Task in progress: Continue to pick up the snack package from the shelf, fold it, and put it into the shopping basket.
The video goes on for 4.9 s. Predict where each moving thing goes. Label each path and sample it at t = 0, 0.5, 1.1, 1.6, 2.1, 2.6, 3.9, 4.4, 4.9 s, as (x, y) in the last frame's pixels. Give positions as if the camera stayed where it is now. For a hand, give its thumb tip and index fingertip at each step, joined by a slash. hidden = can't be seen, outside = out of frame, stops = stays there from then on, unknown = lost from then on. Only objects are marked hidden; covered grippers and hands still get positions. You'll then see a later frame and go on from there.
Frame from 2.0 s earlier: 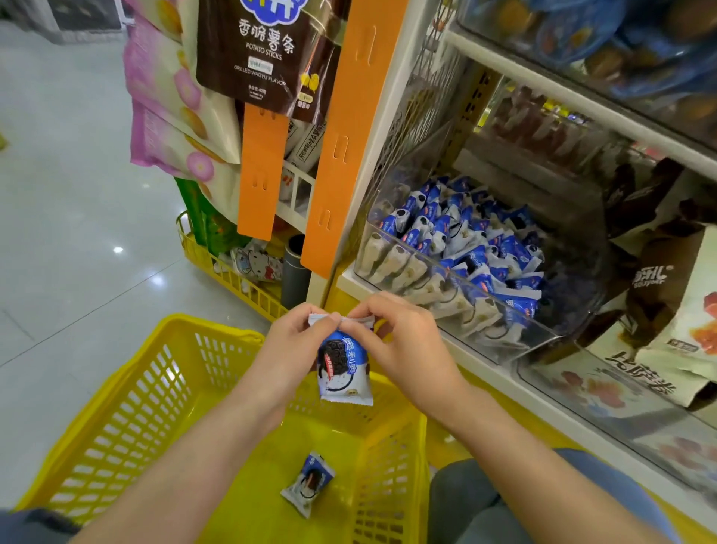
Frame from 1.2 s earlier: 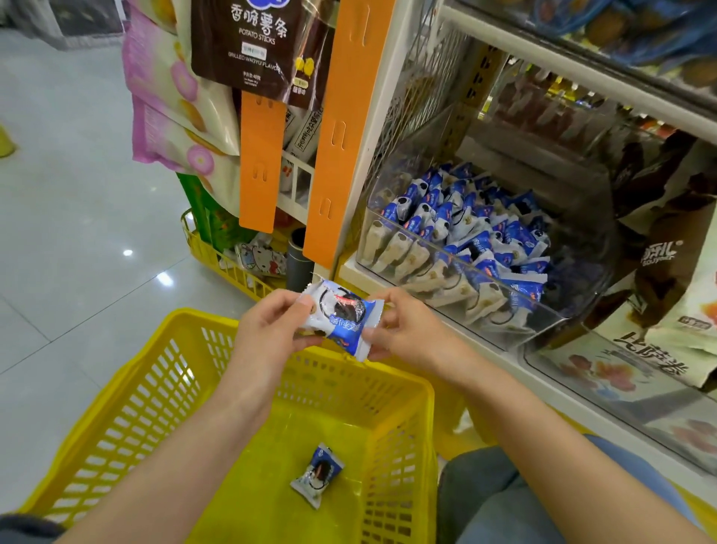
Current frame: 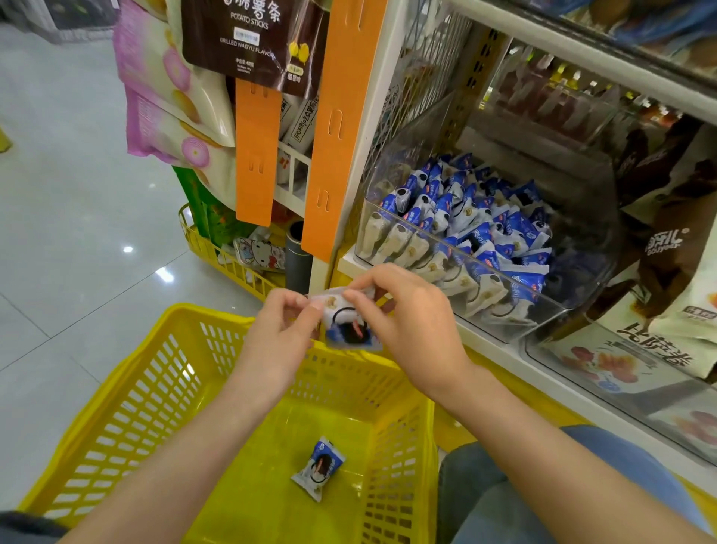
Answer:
blue and white cookie packet: (347, 320) (314, 307) (333, 316) (336, 325) (342, 336) (343, 328) (340, 325) (362, 273) (373, 264)
left hand: (316, 295)/(318, 307) (319, 296)/(335, 294) (333, 308)/(321, 282) (336, 313)/(336, 295) (332, 309)/(331, 318) (332, 318)/(327, 300) (352, 326)/(351, 297) (367, 276)/(367, 258) (377, 263)/(369, 245)
right hand: (345, 289)/(347, 292) (329, 339)/(328, 327) (340, 298)/(348, 294) (339, 306)/(345, 309) (332, 307)/(329, 312) (338, 300)/(329, 293) (362, 281)/(357, 281) (461, 188)/(456, 186) (461, 230)/(474, 220)

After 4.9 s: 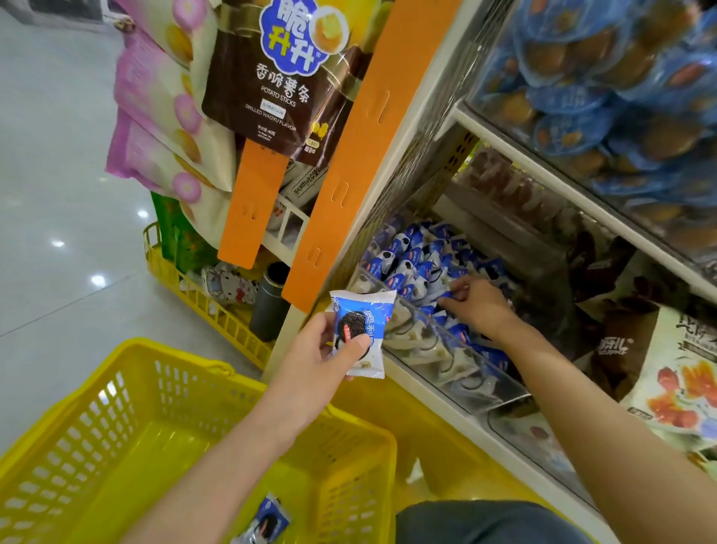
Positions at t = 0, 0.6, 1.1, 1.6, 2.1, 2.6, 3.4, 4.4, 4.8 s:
blue and white cookie packet: (361, 332) (347, 337) (384, 327) (441, 272) (442, 283) (433, 281) hidden hidden hidden
blue and white cookie packet: (444, 301) (430, 283) (354, 357) (346, 347) (346, 344) (346, 349) (328, 399) (319, 385) (317, 418)
left hand: (366, 334)/(358, 311) (357, 327)/(356, 322) (384, 359)/(380, 325) (369, 334)/(366, 317) (361, 328)/(356, 306) (363, 335)/(355, 315) (328, 352)/(337, 366) (306, 363)/(310, 372) (317, 364)/(323, 376)
right hand: (438, 297)/(449, 289) (435, 263)/(441, 247) (388, 309)/(382, 298) (446, 268)/(440, 268) (438, 288)/(452, 301) (427, 270)/(442, 291) (330, 373)/(341, 376) (343, 375)/(353, 325) (324, 373)/(324, 378)

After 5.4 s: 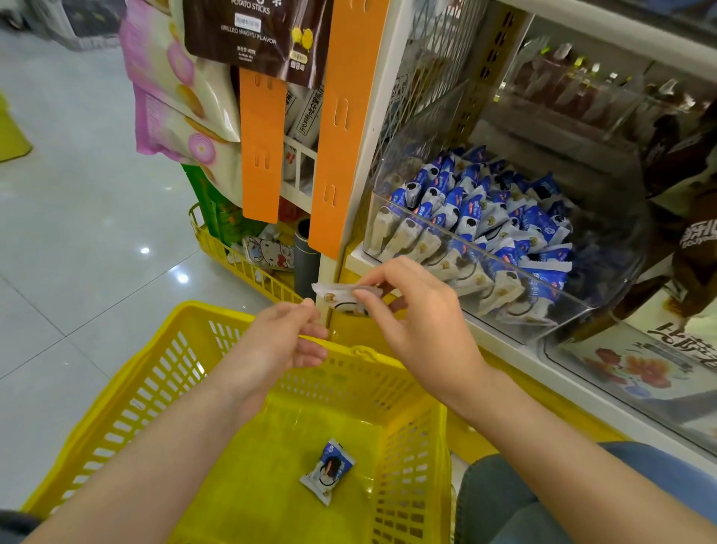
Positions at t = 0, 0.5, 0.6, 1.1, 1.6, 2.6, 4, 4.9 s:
blue and white cookie packet: (345, 299) (331, 289) (343, 298) (343, 325) (347, 326) (335, 293) (399, 268) (404, 243)
blue and white cookie packet: hidden hidden hidden hidden hidden hidden (513, 240) (389, 298)
left hand: (312, 293)/(326, 316) (316, 286)/(334, 286) (328, 290)/(345, 291) (359, 320)/(345, 298) (331, 306)/(347, 297) (313, 299)/(341, 290) (404, 257)/(403, 238) (416, 283)/(420, 260)
right hand: (356, 288)/(355, 287) (351, 291)/(355, 268) (365, 280)/(359, 276) (345, 298)/(356, 313) (348, 296)/(363, 310) (346, 287)/(347, 265) (512, 235)/(532, 245) (422, 215)/(417, 222)

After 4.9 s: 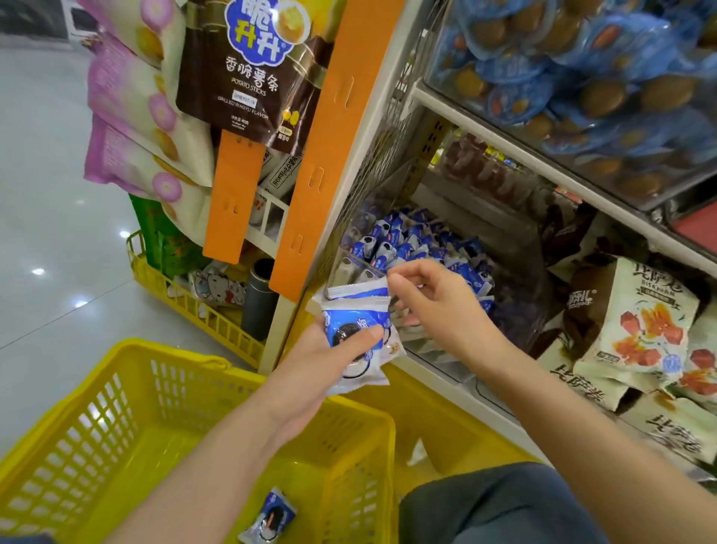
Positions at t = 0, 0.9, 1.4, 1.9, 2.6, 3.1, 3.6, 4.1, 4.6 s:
blue and white cookie packet: (370, 296) (447, 267) (438, 282) (429, 280) hidden hidden hidden hidden hidden
blue and white cookie packet: (356, 344) (355, 342) (359, 345) (358, 343) (359, 362) (355, 364) (355, 364) (338, 357) (333, 362)
left hand: (382, 332)/(381, 310) (370, 323)/(371, 311) (374, 326)/(376, 314) (372, 324)/(370, 313) (374, 341)/(375, 328) (367, 341)/(366, 331) (367, 341)/(368, 331) (352, 334)/(353, 320) (330, 310)/(341, 330)
right hand: (386, 273)/(380, 278) (447, 253)/(460, 272) (433, 269)/(448, 284) (423, 271)/(429, 272) (421, 290)/(421, 294) (409, 288)/(415, 297) (410, 306)/(418, 297) (336, 316)/(333, 320) (331, 329)/(339, 329)

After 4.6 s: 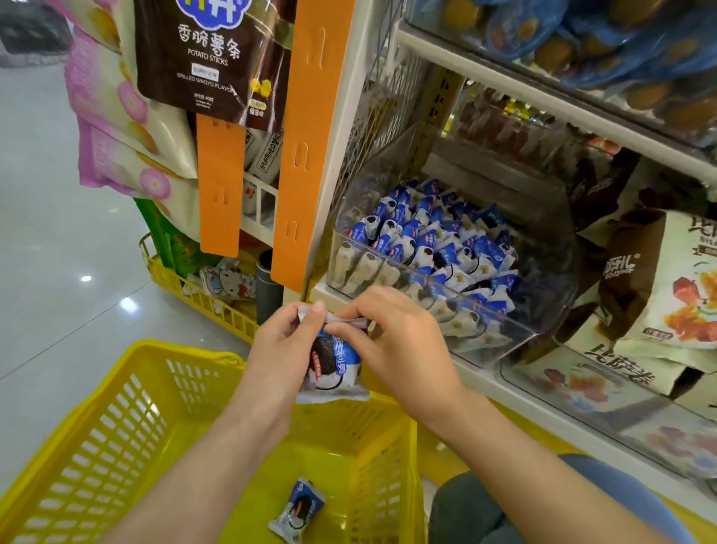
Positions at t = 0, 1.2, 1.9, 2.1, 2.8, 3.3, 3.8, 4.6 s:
blue and white cookie packet: (332, 357) (333, 376) (309, 321) (302, 320) (321, 342) (313, 349) (325, 338) (340, 303)
left hand: (325, 300)/(339, 321) (317, 325)/(330, 331) (302, 315)/(316, 314) (305, 324)/(315, 306) (331, 335)/(320, 319) (294, 319)/(296, 323) (307, 331)/(311, 319) (355, 307)/(356, 287)
right hand: (325, 322)/(336, 321) (328, 326)/(328, 335) (316, 346)/(317, 339) (316, 332)/(311, 318) (328, 323)/(339, 336) (298, 349)/(303, 325) (322, 332)/(316, 319) (347, 282)/(348, 286)

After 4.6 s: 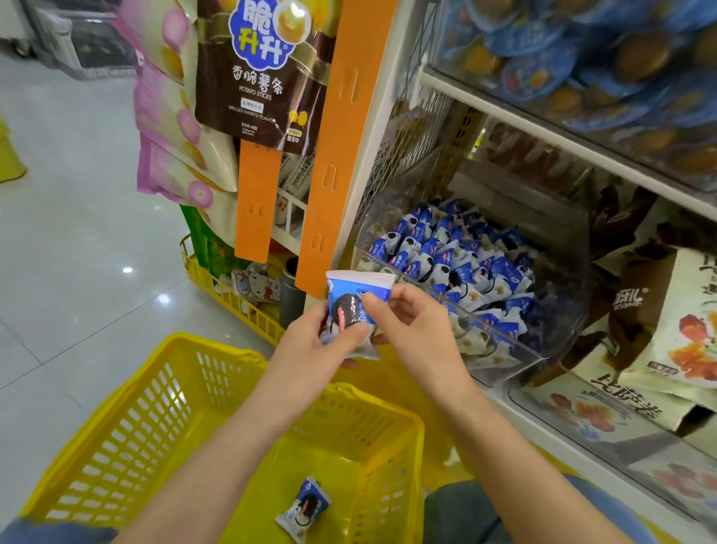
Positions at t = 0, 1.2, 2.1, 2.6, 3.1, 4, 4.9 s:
blue and white cookie packet: (355, 313) (391, 244) (393, 248) (380, 254) (403, 253) (486, 284) (481, 292)
blue and white cookie packet: hidden hidden (514, 298) (477, 241) (393, 298) (371, 275) (379, 288)
left hand: (368, 318)/(370, 300) (399, 255)/(395, 241) (405, 257)/(394, 237) (389, 251)/(388, 246) (411, 304)/(408, 264) (386, 273)/(383, 243) (395, 283)/(387, 252)
right hand: (362, 295)/(363, 298) (463, 278)/(463, 287) (495, 313)/(516, 300) (470, 234)/(486, 214) (418, 251)/(412, 248) (495, 263)/(502, 282) (467, 291)/(481, 286)

